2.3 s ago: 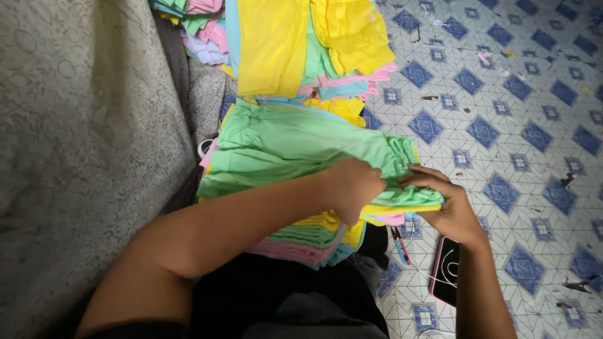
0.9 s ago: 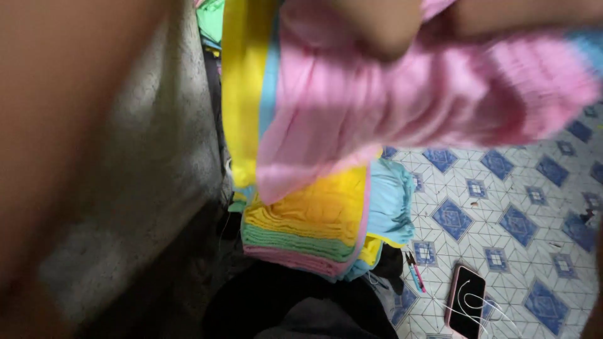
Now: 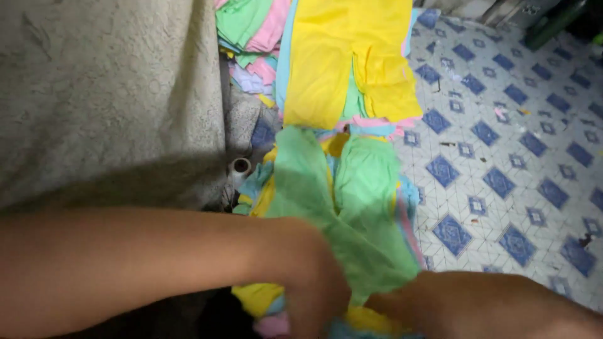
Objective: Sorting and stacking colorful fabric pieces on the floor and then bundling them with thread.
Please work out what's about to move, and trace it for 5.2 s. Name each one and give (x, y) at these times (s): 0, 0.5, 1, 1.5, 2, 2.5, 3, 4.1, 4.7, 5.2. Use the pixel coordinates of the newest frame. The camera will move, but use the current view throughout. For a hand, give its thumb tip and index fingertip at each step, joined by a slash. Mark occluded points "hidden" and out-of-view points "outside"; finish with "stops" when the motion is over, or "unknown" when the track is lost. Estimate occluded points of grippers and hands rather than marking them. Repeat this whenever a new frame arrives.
stack of pastel shorts: (344, 231) (329, 215) (329, 219) (329, 217) (329, 222) (338, 227) (328, 213) stops
left hand: outside/(266, 331) (291, 192)/(308, 172) (281, 194)/(290, 180) (263, 183)/(254, 177) (282, 196)/(292, 194) (349, 220)/(381, 209) (338, 260)/(363, 229) (345, 238)/(368, 205) (354, 234)/(375, 206) (350, 244)/(380, 213)
right hand: (407, 301)/(386, 290) (363, 217)/(357, 187) (366, 209)/(361, 196) (424, 229)/(422, 211) (395, 221)/(391, 211) (379, 230)/(405, 188) (364, 206)/(368, 184) (363, 205)/(363, 194) (373, 228)/(371, 216) (369, 236)/(370, 232)

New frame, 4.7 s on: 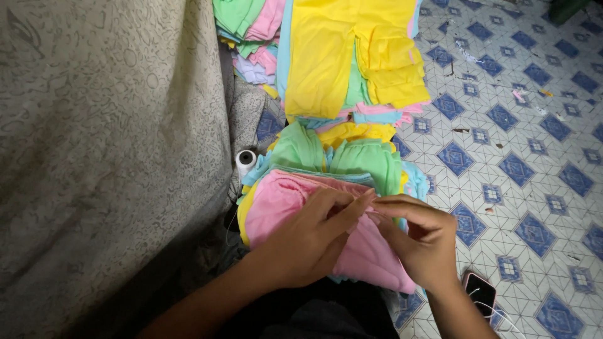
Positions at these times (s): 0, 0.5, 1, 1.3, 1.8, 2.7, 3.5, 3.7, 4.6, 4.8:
left hand: (352, 226)/(372, 197) (349, 236)/(378, 204) (334, 254)/(363, 219) (338, 245)/(363, 210) (350, 237)/(378, 201) (325, 243)/(356, 211) (328, 240)/(357, 210) (331, 240)/(359, 207) (343, 225)/(373, 197) (344, 227)/(376, 195)
right hand: (374, 219)/(371, 208) (369, 228)/(369, 223) (366, 196)/(373, 202) (368, 192)/(367, 186) (376, 223)/(378, 211) (364, 188)/(363, 170) (363, 184)/(360, 171) (365, 188)/(367, 176) (376, 230)/(377, 210) (373, 234)/(378, 209)

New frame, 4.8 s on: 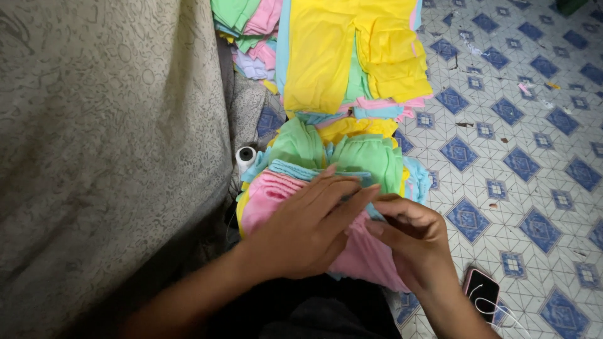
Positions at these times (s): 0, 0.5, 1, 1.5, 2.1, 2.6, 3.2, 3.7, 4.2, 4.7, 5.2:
left hand: (342, 225)/(374, 191) (325, 251)/(355, 210) (321, 244)/(348, 203) (324, 239)/(351, 197) (328, 237)/(362, 197) (326, 235)/(366, 197) (321, 249)/(348, 206) (326, 241)/(356, 194) (328, 235)/(358, 193) (323, 236)/(356, 195) (312, 247)/(345, 206)
right hand: (372, 231)/(377, 206) (370, 173)/(363, 165) (365, 184)/(367, 171) (361, 182)/(360, 176) (363, 219)/(363, 205) (383, 221)/(369, 213) (350, 184)/(354, 190) (357, 210)/(361, 198) (368, 216)/(365, 199) (373, 220)/(363, 203) (368, 185)/(353, 173)

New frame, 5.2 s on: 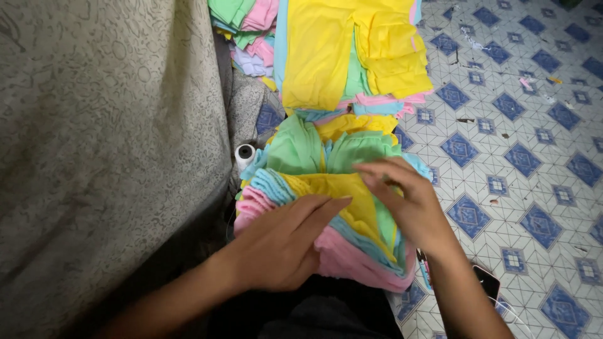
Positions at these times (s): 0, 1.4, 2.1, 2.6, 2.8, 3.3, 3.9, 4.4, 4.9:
left hand: (313, 243)/(347, 202) (321, 239)/(349, 192) (315, 243)/(346, 196) (324, 263)/(342, 212) (318, 268)/(340, 216) (313, 257)/(334, 203) (309, 256)/(339, 202) (309, 247)/(336, 195) (284, 301)/(345, 236)
right hand: (370, 181)/(354, 170) (353, 212)/(365, 179) (366, 216)/(366, 188) (356, 184)/(355, 186) (344, 184)/(359, 201) (342, 200)/(341, 181) (349, 223)/(361, 180) (355, 216)/(357, 170) (380, 200)/(352, 198)

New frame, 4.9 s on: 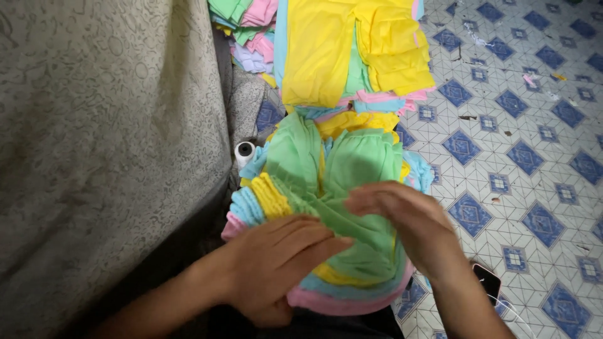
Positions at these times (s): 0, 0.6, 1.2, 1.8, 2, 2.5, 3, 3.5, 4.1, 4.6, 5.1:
stack of pastel shorts: (325, 205) (343, 202) (343, 202) (336, 197) (332, 197) stops
needle with white thread: (496, 303) (496, 303) (489, 295) (374, 303) (359, 291) (357, 287) (351, 269) (355, 260) (379, 253) (376, 248) (365, 244)
left hand: (284, 304)/(346, 239) (320, 247)/(345, 187) (336, 238)/(361, 176) (348, 222)/(366, 162) (349, 229)/(363, 164) (352, 241)/(367, 181) (347, 242)/(368, 186) (347, 249)/(372, 195) (344, 239)/(363, 193) (344, 222)/(360, 192) (330, 236)/(346, 203)
right hand: (381, 202)/(353, 200) (479, 221)/(476, 220) (443, 242)/(446, 256) (361, 275)/(362, 265) (355, 274)/(358, 261) (358, 259)/(359, 249) (352, 286)/(350, 281) (359, 260)/(361, 262) (361, 242)/(365, 231) (358, 228)/(360, 217) (354, 235)/(353, 224)

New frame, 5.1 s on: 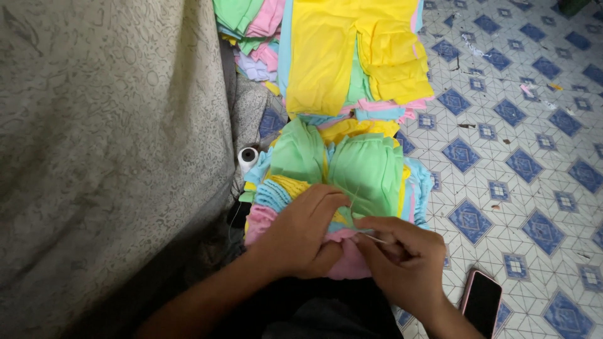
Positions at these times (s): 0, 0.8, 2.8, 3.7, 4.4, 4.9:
stack of pastel shorts: (332, 200) (329, 205) (337, 204) (329, 207) (325, 212) (330, 206)
needle with white thread: (371, 237) (365, 201) (376, 211) (390, 221) (373, 215) (392, 224)
left hand: (334, 237)/(349, 205) (321, 235)/(334, 206) (320, 198)/(341, 176) (329, 224)/(344, 197) (325, 234)/(340, 212) (356, 220)/(364, 194)
right hand: (357, 237)/(356, 226) (478, 153)/(486, 161) (552, 217)/(544, 207) (383, 183)/(365, 184) (352, 219)/(393, 235) (390, 198)/(383, 199)

